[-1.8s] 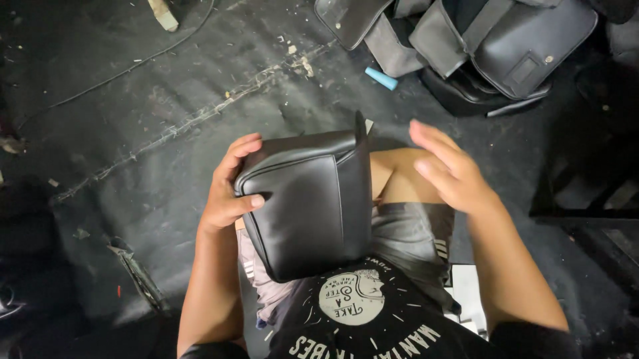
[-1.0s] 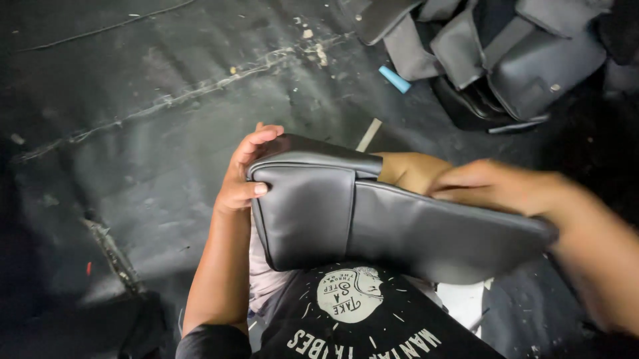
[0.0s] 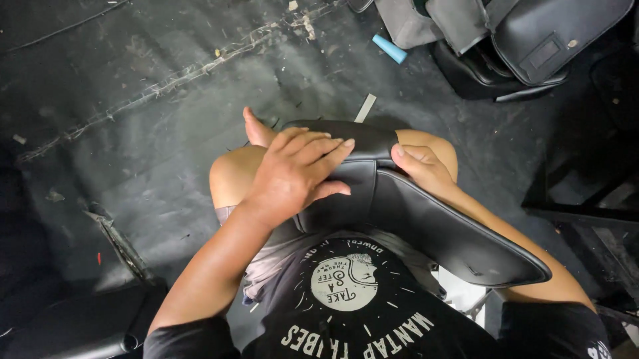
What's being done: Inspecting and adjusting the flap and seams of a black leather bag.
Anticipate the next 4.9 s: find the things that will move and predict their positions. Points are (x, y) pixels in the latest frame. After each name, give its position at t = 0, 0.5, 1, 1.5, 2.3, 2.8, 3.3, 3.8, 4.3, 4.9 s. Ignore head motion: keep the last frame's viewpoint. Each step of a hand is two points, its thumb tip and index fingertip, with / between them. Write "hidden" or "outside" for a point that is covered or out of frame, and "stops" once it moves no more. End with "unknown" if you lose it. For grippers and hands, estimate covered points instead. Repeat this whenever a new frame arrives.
black leather flap bag: (359, 189) (365, 196) (365, 201) (369, 200) (366, 198) (365, 202) (360, 194) stops
left hand: (356, 191)/(354, 144) (362, 181)/(355, 150) (370, 188)/(363, 159) (364, 190)/(358, 168) (360, 195)/(352, 166) (368, 213)/(356, 199) (353, 191)/(346, 163) (356, 191)/(348, 173) (341, 190)/(334, 165) (346, 184)/(344, 169)
right hand: (399, 152)/(387, 168) (396, 151)/(394, 171) (381, 157)/(386, 185) (452, 186)/(438, 171) (385, 192)/(382, 171) (372, 209)/(374, 193) (368, 182)/(361, 160) (363, 184)/(363, 170) (349, 178)/(347, 161) (365, 181)/(366, 148)

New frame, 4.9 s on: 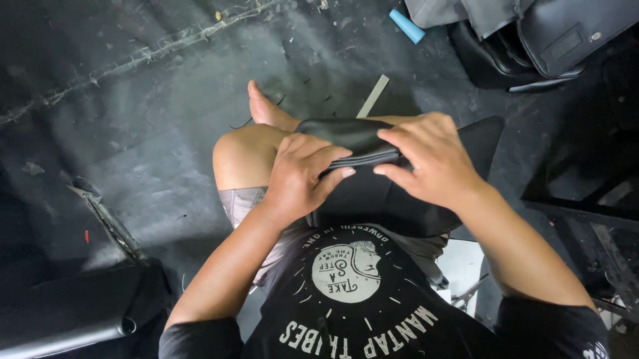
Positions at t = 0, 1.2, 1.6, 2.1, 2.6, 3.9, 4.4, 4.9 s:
black leather flap bag: (361, 182) (373, 189) (374, 187) (366, 182) (359, 183) (381, 173) (409, 165) (406, 144)
left hand: (351, 170)/(350, 153) (368, 176)/(361, 163) (367, 175)/(357, 161) (339, 176)/(330, 149) (350, 177)/(336, 148) (389, 148)/(370, 95) (409, 143)/(408, 94) (404, 159)/(404, 107)
right hand: (374, 168)/(377, 132) (379, 183)/(388, 170) (386, 180)/(398, 169) (382, 172)/(381, 157) (365, 166)/(360, 150) (403, 128)/(397, 91) (424, 127)/(425, 98) (478, 140)/(497, 110)

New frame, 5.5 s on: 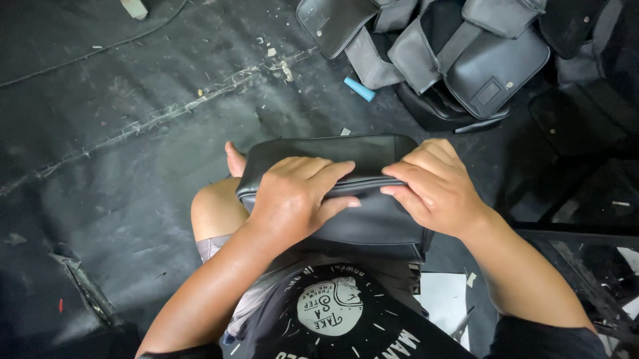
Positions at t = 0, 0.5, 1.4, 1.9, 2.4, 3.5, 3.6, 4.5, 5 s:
black leather flap bag: (354, 192) (349, 203) (360, 195) (361, 194) (362, 194) (339, 183) (340, 190) (355, 222) (357, 249)
left hand: (354, 199)/(353, 163) (358, 193)/(350, 176) (347, 192)/(344, 174) (347, 192)/(340, 168) (342, 199)/(336, 169) (291, 195)/(285, 168) (292, 205)/(290, 176) (320, 261)/(319, 245) (316, 222)/(317, 208)
right hand: (384, 181)/(381, 166) (372, 187)/(371, 173) (376, 190)/(375, 157) (373, 192)/(373, 158) (379, 185)/(380, 161) (384, 197)/(400, 170) (382, 199)/(397, 181) (393, 193)/(383, 187) (392, 216)/(379, 209)

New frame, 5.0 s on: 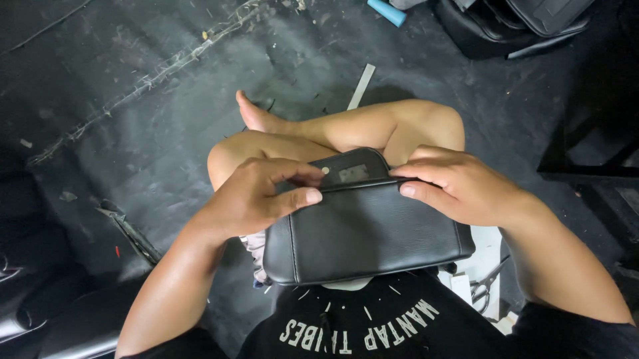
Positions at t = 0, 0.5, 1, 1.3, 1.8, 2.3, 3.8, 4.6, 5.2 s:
black leather flap bag: (364, 224) (360, 223) (356, 204) (353, 205) (342, 187) (340, 185) (360, 180) (366, 168) (389, 166)
left hand: (317, 197)/(321, 179) (320, 211)/(320, 197) (333, 181)/(334, 174) (335, 181)/(336, 174) (309, 138)/(308, 143) (312, 168)/(314, 152) (371, 164)/(371, 141) (357, 152)/(341, 103) (397, 152)/(382, 103)
right hand: (406, 187)/(393, 178) (369, 192)/(365, 189) (351, 174)/(355, 171) (345, 167)/(361, 173) (383, 186)/(378, 156) (372, 172)/(372, 148) (396, 160)/(403, 141) (389, 143)/(391, 120) (411, 129)/(414, 107)

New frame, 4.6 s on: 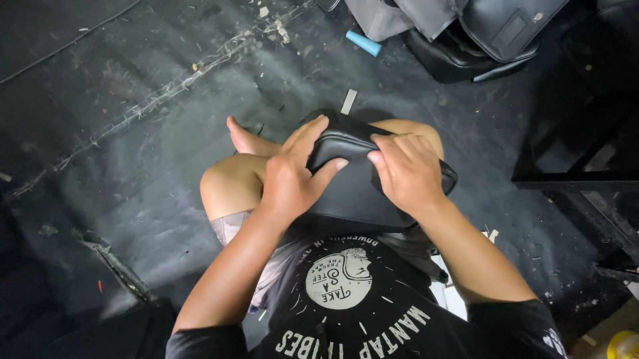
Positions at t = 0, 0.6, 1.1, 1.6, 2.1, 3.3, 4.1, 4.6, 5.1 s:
black leather flap bag: (351, 179) (373, 175) (380, 176) (401, 175) (413, 187) (418, 189) (407, 192) (403, 193) (412, 193)
left hand: (342, 165)/(325, 120) (379, 162)/(362, 118) (381, 165)/(365, 119) (402, 166)/(408, 131) (427, 172)/(426, 158) (420, 182)/(416, 139) (409, 195)/(400, 163) (402, 203)/(389, 181) (405, 198)/(400, 184)
right hand: (371, 154)/(371, 133) (390, 141)/(391, 120) (410, 134)/(406, 110) (412, 165)/(422, 132) (435, 169)/(442, 161) (434, 166)/(434, 140) (416, 193)/(417, 149) (407, 197)/(410, 169) (426, 194)/(430, 176)

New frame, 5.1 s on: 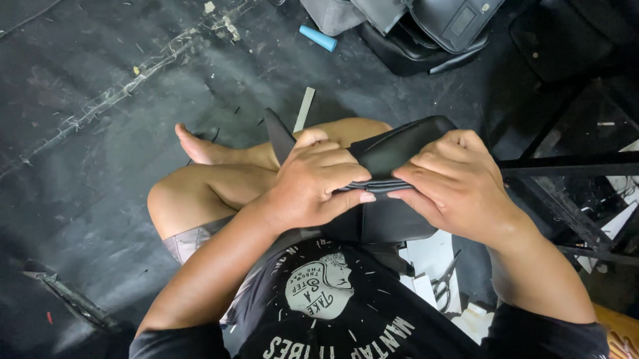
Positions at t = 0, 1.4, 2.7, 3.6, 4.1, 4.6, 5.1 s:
black leather flap bag: (377, 189) (388, 178) (380, 193) (371, 196) (366, 198) (353, 197) (342, 194)
left hand: (371, 195)/(365, 181) (377, 179)/(372, 152) (385, 174)/(354, 173) (374, 163)/(345, 167) (364, 171)/(331, 175) (362, 169)/(365, 151) (347, 170)/(345, 158)
right hand: (391, 189)/(394, 171) (409, 176)/(426, 136) (384, 186)/(396, 153) (382, 171)/(379, 161) (372, 177)/(374, 168) (366, 176)/(362, 162) (354, 177)/(358, 162)

